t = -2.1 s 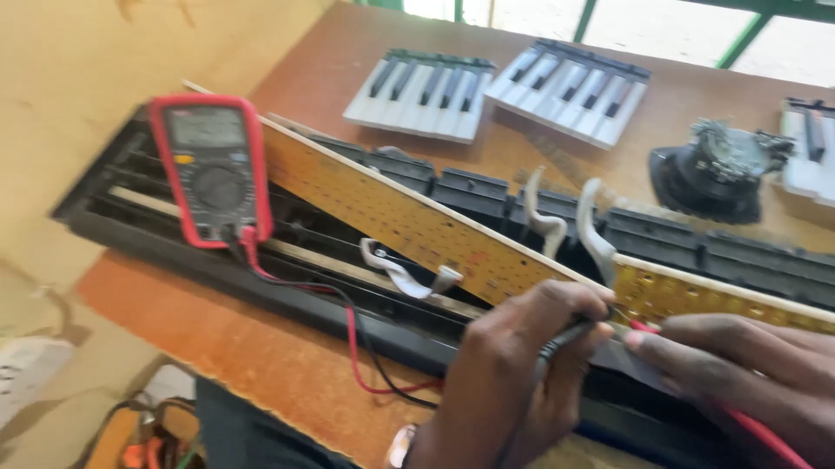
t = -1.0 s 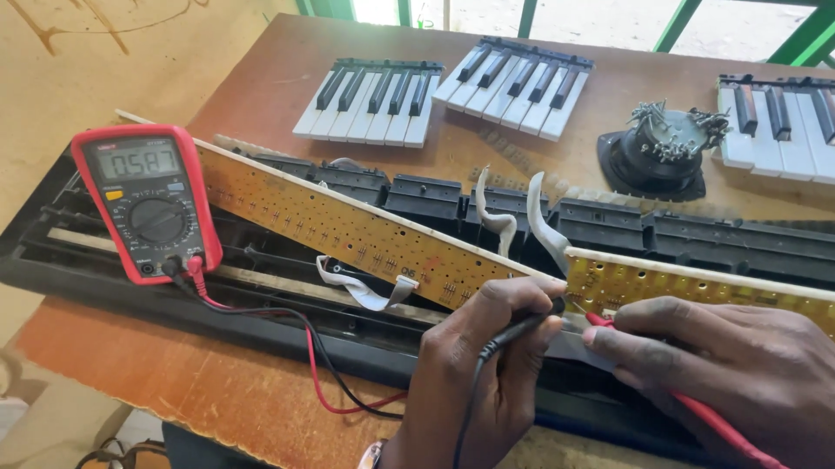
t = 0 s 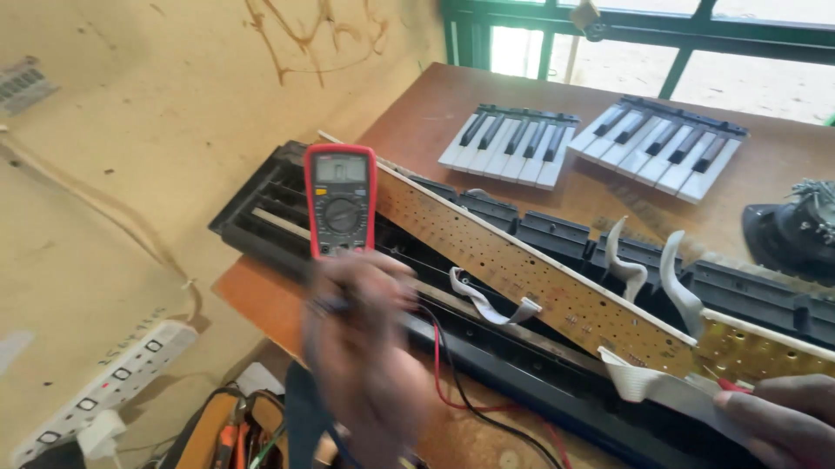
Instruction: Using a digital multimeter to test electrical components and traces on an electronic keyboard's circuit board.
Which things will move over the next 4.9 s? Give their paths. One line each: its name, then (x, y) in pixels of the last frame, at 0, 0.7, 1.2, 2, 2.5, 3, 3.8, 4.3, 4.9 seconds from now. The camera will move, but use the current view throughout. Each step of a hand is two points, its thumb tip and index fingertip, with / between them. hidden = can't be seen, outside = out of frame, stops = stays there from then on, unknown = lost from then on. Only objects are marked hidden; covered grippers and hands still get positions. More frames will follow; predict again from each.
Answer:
red digital multimeter: (341, 202) (342, 215) (558, 145) (679, 218) (688, 227) (744, 246) (708, 256) (736, 255) (708, 261)
black test probe: (339, 306) (312, 209) (499, 134) (640, 199) (640, 204) (659, 232) (645, 255) (646, 260) (644, 274)
red test probe: (750, 395) outside outside outside outside outside outside outside outside
left hand: (376, 283)/(388, 295) (335, 212)/(336, 199) (541, 141)/(541, 145) (676, 217)/(669, 211) (683, 217)/(664, 223) (709, 250)/(711, 221) (693, 266)/(676, 249) (705, 275)/(664, 249) (664, 300)/(645, 280)
right hand: (753, 440)/(721, 389) outside/(688, 414) outside/(696, 413) (754, 467)/(707, 417) (758, 460)/(710, 427) (752, 467)/(711, 421) outside/(739, 439) outside/(733, 434) outside/(732, 443)

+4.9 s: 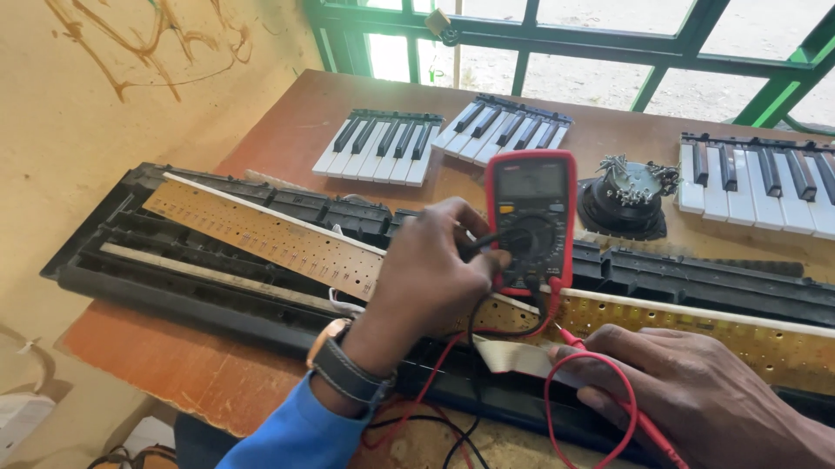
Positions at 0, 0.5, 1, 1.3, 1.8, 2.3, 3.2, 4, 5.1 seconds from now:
black test probe: (485, 241) (487, 249) (391, 291) (502, 351) (501, 362) (509, 384) (512, 389) (522, 388) (518, 384)
red test probe: (624, 399) (621, 398) (619, 392) (609, 414) (658, 396) (642, 376) (634, 385) (635, 388) (634, 393)
left hand: (502, 260)/(487, 246) (523, 254)/(492, 240) (414, 263)/(483, 269) (517, 355)/(559, 287) (534, 358)/(541, 335) (543, 359)/(548, 343) stops
right hand: (590, 395)/(557, 369) (590, 399)/(561, 366) (599, 397)/(568, 366) (588, 429)/(556, 387) (612, 377)/(589, 334) (596, 367)/(577, 328) (597, 384)/(571, 340) (592, 383)/(565, 347) (597, 386)/(568, 347)

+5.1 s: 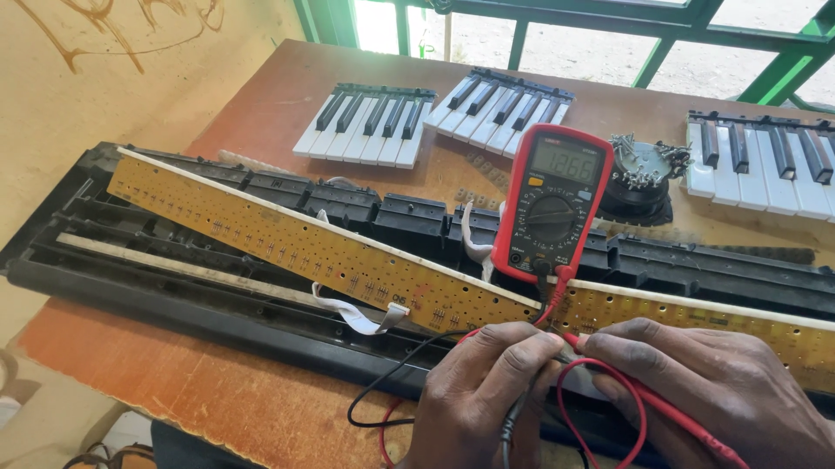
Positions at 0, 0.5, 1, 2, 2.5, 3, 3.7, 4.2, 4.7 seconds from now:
red test probe: (648, 395) (651, 399) (652, 400) (651, 401) (652, 401) (655, 403) (653, 400) (654, 401) (665, 403)

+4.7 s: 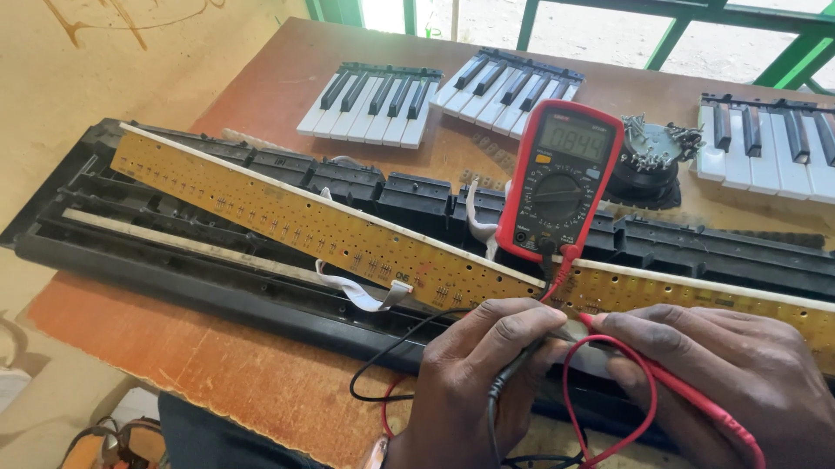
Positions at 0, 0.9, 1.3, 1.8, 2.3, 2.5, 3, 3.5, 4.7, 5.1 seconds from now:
black test probe: (519, 360) (529, 355) (534, 354) (536, 353) (535, 353) (533, 354) (536, 357) (535, 356) (539, 357) (541, 359)
red test probe: (665, 378) (697, 393) (685, 383) (677, 385) (671, 372) (667, 382) (668, 377) (653, 390) (640, 397) (657, 391)
left hand: (558, 341)/(563, 320) (563, 343)/(568, 323) (567, 343)/(570, 323) (564, 344)/(571, 322) (562, 343)/(571, 325) (561, 343)/(571, 326) (564, 343)/(579, 325) (564, 343)/(573, 322) (566, 346)/(576, 325) (570, 344)/(583, 318)
right hand: (616, 367)/(590, 320) (641, 376)/(642, 339) (632, 375)/(625, 336) (613, 366)/(611, 337) (613, 363)/(614, 328) (611, 368)/(608, 329) (611, 379)/(600, 326) (612, 389)/(604, 343) (600, 389)/(596, 347) (606, 372)/(607, 336)

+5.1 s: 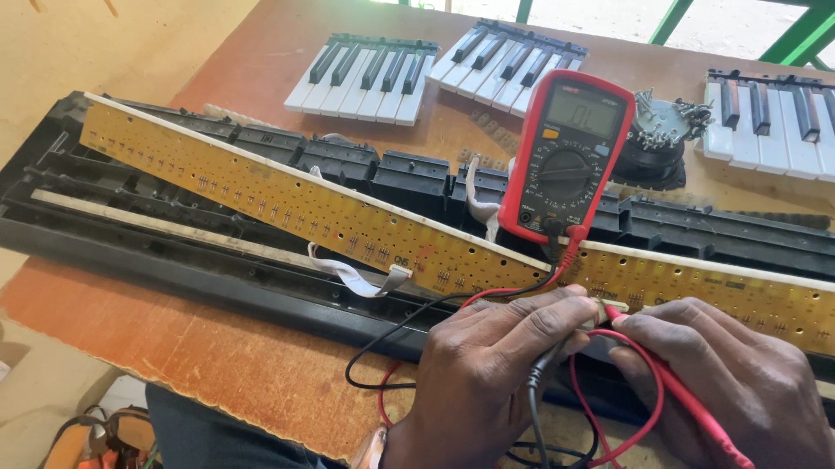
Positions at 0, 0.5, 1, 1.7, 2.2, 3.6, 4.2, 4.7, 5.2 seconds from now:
black test probe: (551, 350) (557, 355) (555, 358) (562, 355) (558, 353) (569, 277) (570, 280) (567, 284) (566, 287)
red test probe: (669, 382) (670, 378) (669, 382) (675, 382) (674, 393) (690, 380) (688, 380) (685, 382) (680, 377)
left hand: (582, 335)/(595, 307) (590, 337)/(599, 309) (589, 338)/(600, 311) (586, 333)/(600, 308) (590, 333)/(598, 308) (600, 282)/(605, 280) (602, 278)/(606, 288) (598, 284)/(605, 288) (594, 284)/(608, 290)
right hand: (615, 362)/(616, 325) (614, 360)/(615, 327) (617, 362)/(610, 324) (621, 362)/(620, 329) (622, 360)/(618, 331) (628, 344)/(638, 325) (620, 344)/(632, 325) (615, 350)/(630, 327) (614, 351)/(627, 324)

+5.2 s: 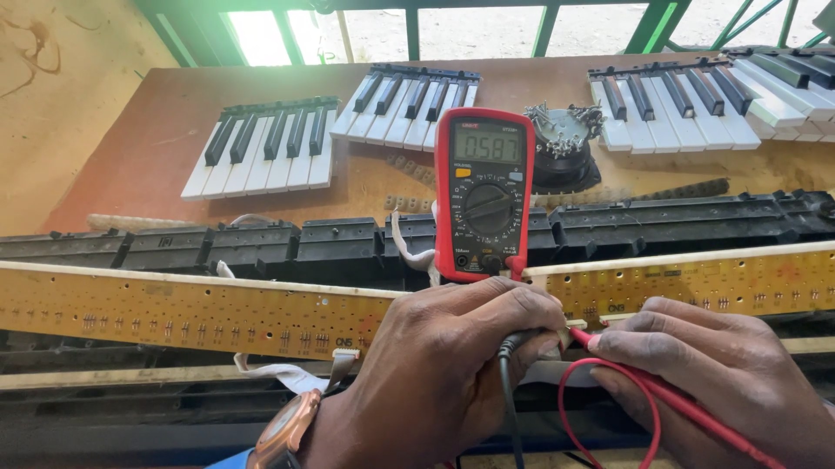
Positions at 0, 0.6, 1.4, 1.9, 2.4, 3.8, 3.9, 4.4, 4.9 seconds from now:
black test probe: (522, 337) (523, 344) (522, 351) (524, 347) (524, 349) (526, 353) (527, 354) (527, 354) (529, 362)
red test probe: (659, 388) (669, 391) (663, 385) (664, 386) (664, 386) (669, 384) (670, 384) (669, 384) (712, 363)
left hand: (548, 329)/(564, 327) (555, 338)/(564, 330) (536, 339)/(567, 335) (535, 338)/(568, 335) (539, 338)/(569, 333) (542, 343)/(574, 335) (541, 340)/(574, 335) (545, 342)/(579, 336) (560, 351)/(576, 340)
right hand: (590, 376)/(593, 344) (596, 372)/(599, 345) (592, 371)/(594, 342) (592, 367)/(591, 339) (594, 371)/(589, 335) (596, 369)/(598, 340) (596, 369)/(599, 339) (595, 366)/(596, 338) (658, 360)/(667, 319)

